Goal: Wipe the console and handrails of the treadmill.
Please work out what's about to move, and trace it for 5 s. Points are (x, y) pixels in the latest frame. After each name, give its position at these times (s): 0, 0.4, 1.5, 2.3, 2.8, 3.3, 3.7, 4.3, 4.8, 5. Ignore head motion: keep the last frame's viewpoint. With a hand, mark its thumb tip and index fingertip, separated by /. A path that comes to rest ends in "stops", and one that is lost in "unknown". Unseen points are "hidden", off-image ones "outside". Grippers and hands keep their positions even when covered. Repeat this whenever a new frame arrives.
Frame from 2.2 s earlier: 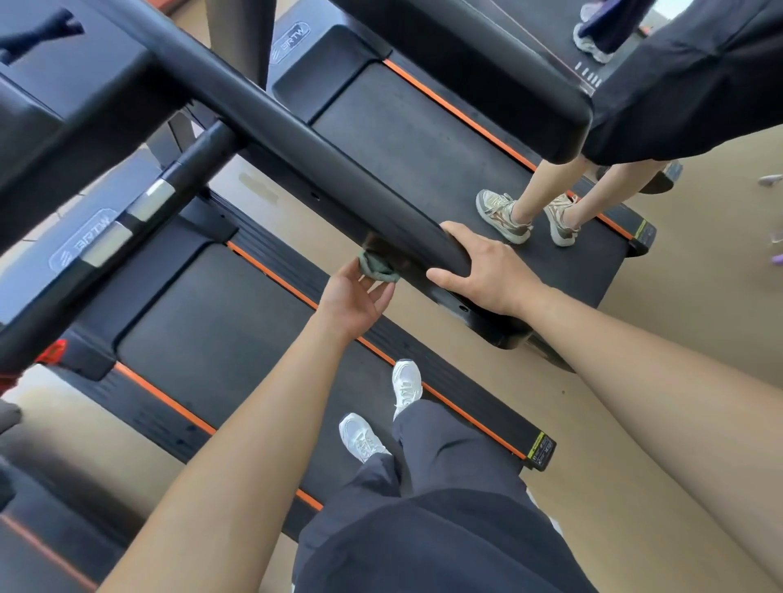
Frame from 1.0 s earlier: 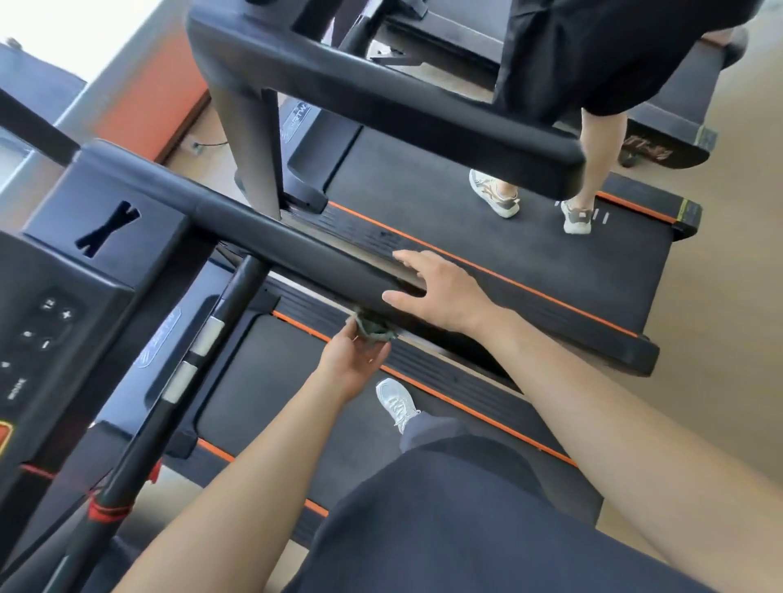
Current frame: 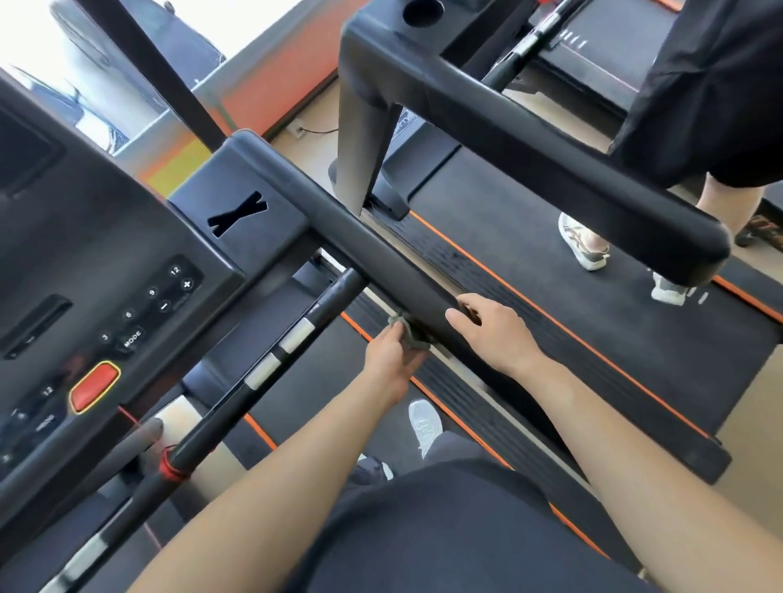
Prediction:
green cleaning cloth: (409, 334) (380, 302) (300, 194) (334, 290) (317, 268) (334, 309) (310, 303) (298, 325) (221, 412) (202, 434)
left hand: (402, 326)/(412, 322) (378, 297)/(389, 291) (320, 333)/(299, 330) (319, 341)/(299, 330) (314, 347)/(301, 328) (308, 352)/(303, 327) (266, 334)/(268, 306) (285, 323)/(289, 318) (211, 412)/(215, 405) (191, 436)/(192, 431)
right hand: (452, 311)/(457, 297) (424, 297)/(422, 271) (308, 208)/(301, 204) (339, 322)/(319, 303) (333, 281)/(324, 272) (352, 309)/(335, 294) (327, 321)/(311, 304) (318, 331)/(312, 324) (244, 405)/(240, 402) (222, 429)/(220, 426)

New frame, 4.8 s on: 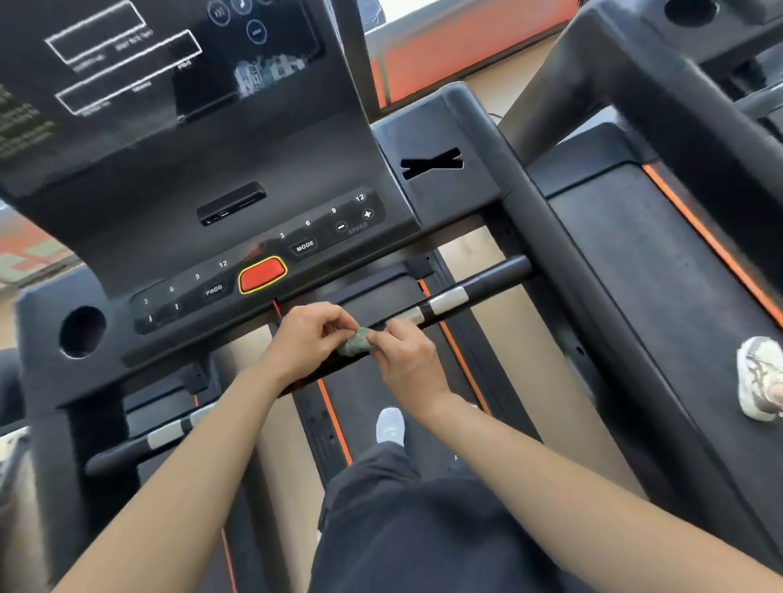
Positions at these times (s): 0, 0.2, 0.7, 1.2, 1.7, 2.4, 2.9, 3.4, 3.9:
green cleaning cloth: (356, 342) (334, 355) (306, 370) (420, 324) (526, 208) (437, 139) (404, 127) (435, 186) (509, 218)
left hand: (346, 338)/(354, 333) (322, 352)/(328, 348) (295, 382)/(296, 367) (410, 336)/(405, 320) (501, 214)/(509, 204) (401, 156)/(420, 148) (376, 118)/(376, 140) (422, 201)/(422, 203) (491, 242)/(495, 232)
right hand: (377, 344)/(376, 340) (350, 357)/(351, 354) (326, 378)/(323, 373) (437, 331)/(431, 321) (553, 222)/(543, 203) (458, 139)/(448, 135) (419, 127)/(412, 129) (463, 205)/(456, 200) (537, 235)/(531, 235)

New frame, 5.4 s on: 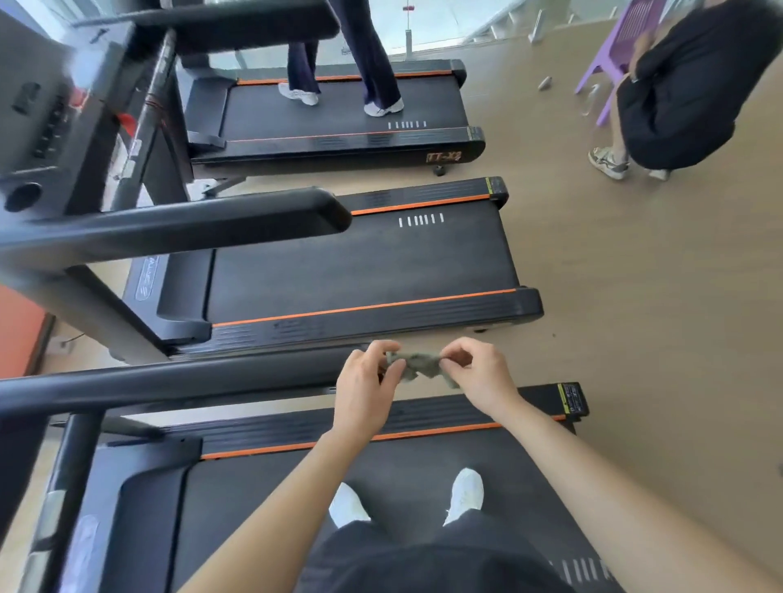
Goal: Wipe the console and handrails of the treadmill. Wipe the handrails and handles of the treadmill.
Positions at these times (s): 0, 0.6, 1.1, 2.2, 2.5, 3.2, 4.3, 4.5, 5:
green cleaning cloth: (418, 366) (521, 317) (480, 231) (322, 194) (317, 196) (286, 194) (112, 219) (94, 220) (32, 225)
left hand: (401, 362)/(399, 350) (515, 321)/(509, 304) (462, 229)/(463, 231) (299, 203)/(302, 208) (319, 202)/(296, 205) (260, 195)/(243, 212) (123, 213)/(97, 234) (99, 215)/(78, 238) (30, 220)/(4, 243)
right hand: (444, 364)/(442, 362) (509, 290)/(509, 284) (454, 216)/(456, 216) (331, 187)/(320, 176) (327, 191)/(299, 189) (281, 183)/(262, 186) (106, 211)/(71, 222) (84, 213)/(48, 223) (11, 219)/outside

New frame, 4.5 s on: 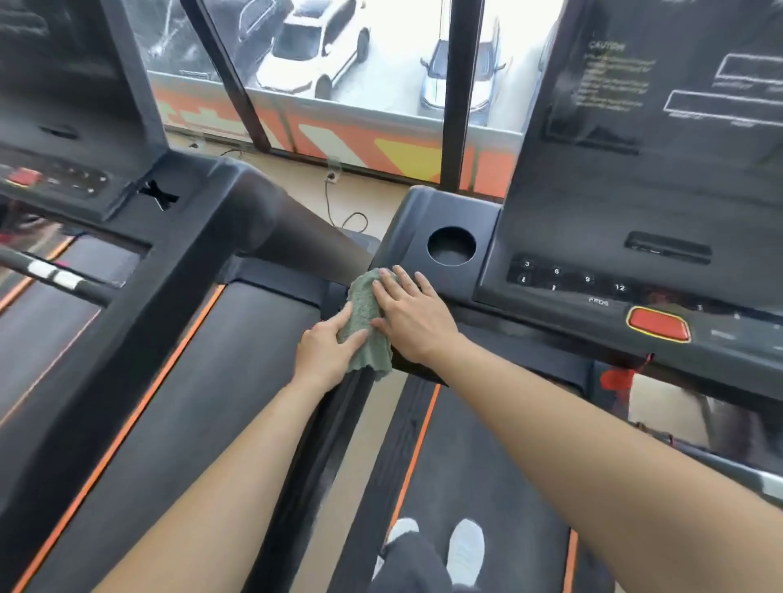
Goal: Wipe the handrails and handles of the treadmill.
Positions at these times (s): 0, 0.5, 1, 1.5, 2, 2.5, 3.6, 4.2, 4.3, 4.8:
green cleaning cloth: (368, 323) (402, 255) (435, 215) (446, 219) (452, 212) (474, 246) (440, 229) (427, 236) (428, 234) (453, 238)
left hand: (366, 331)/(350, 303) (398, 256)/(382, 232) (435, 219)/(426, 187) (416, 259)/(406, 224) (400, 260)/(383, 232) (399, 258)/(384, 230) (387, 260)/(382, 233) stops
right hand: (372, 316)/(377, 275) (405, 239)/(405, 211) (450, 207)/(452, 190) (431, 249)/(423, 215) (435, 217)/(440, 190) (444, 288)/(444, 255) (446, 235)/(449, 202) (396, 270)/(415, 232) (395, 264)/(414, 229) (444, 274)/(453, 245)

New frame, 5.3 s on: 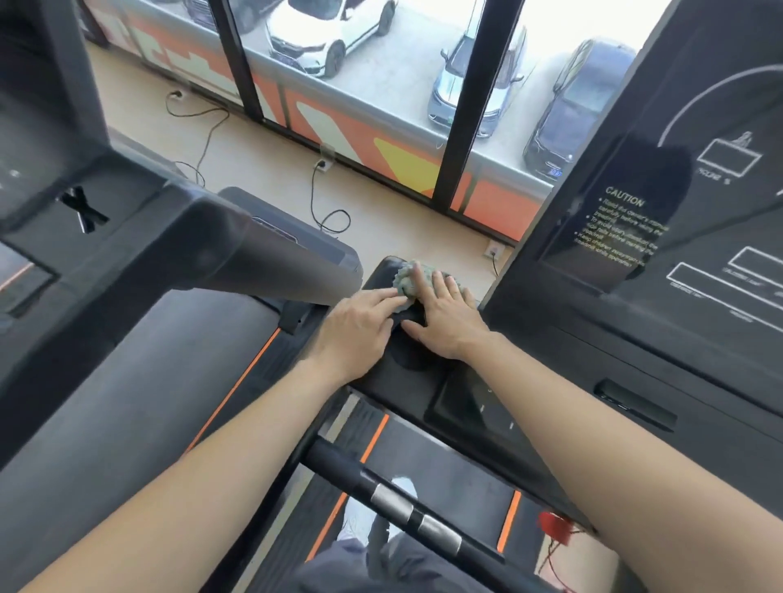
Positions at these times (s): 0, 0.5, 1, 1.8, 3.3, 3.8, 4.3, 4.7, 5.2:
green cleaning cloth: (420, 282) (390, 287) (324, 373) outside outside outside outside (189, 559) (274, 425)
left hand: (383, 323)/(399, 299) (358, 331)/(355, 329) (293, 418)/(288, 424) outside outside outside outside outside/(172, 577) (248, 453)/(262, 440)
right hand: (403, 317)/(418, 265) (401, 299)/(397, 297) (354, 361)/(331, 353) (228, 583)/(191, 563) outside outside outside (183, 560)/(180, 563) (276, 425)/(268, 431)

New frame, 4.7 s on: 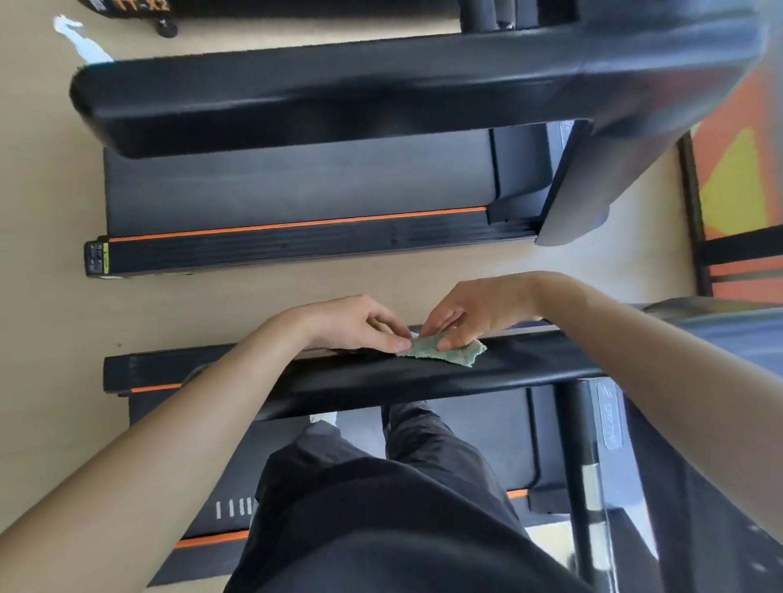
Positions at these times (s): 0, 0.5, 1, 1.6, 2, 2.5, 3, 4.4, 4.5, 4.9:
green cleaning cloth: (442, 348) (579, 333) (693, 321) (670, 329) (567, 353) (449, 378) (441, 387) (518, 382) (507, 379) (405, 393)
left hand: (412, 346)/(412, 341) (557, 337)/(547, 328) (669, 326)/(655, 317) (645, 333)/(627, 325) (558, 369)/(542, 342) (428, 399)/(434, 359) (404, 405)/(404, 380) (495, 396)/(535, 386) (483, 394)/(523, 388) (383, 410)/(413, 405)
right hand: (441, 346)/(423, 339) (584, 336)/(556, 327) (710, 320)/(669, 311) (675, 328)/(639, 318) (575, 370)/(548, 336) (458, 405)/(460, 359) (427, 431)/(454, 391) (480, 388)/(515, 380) (466, 388)/(499, 379) (374, 400)/(413, 392)

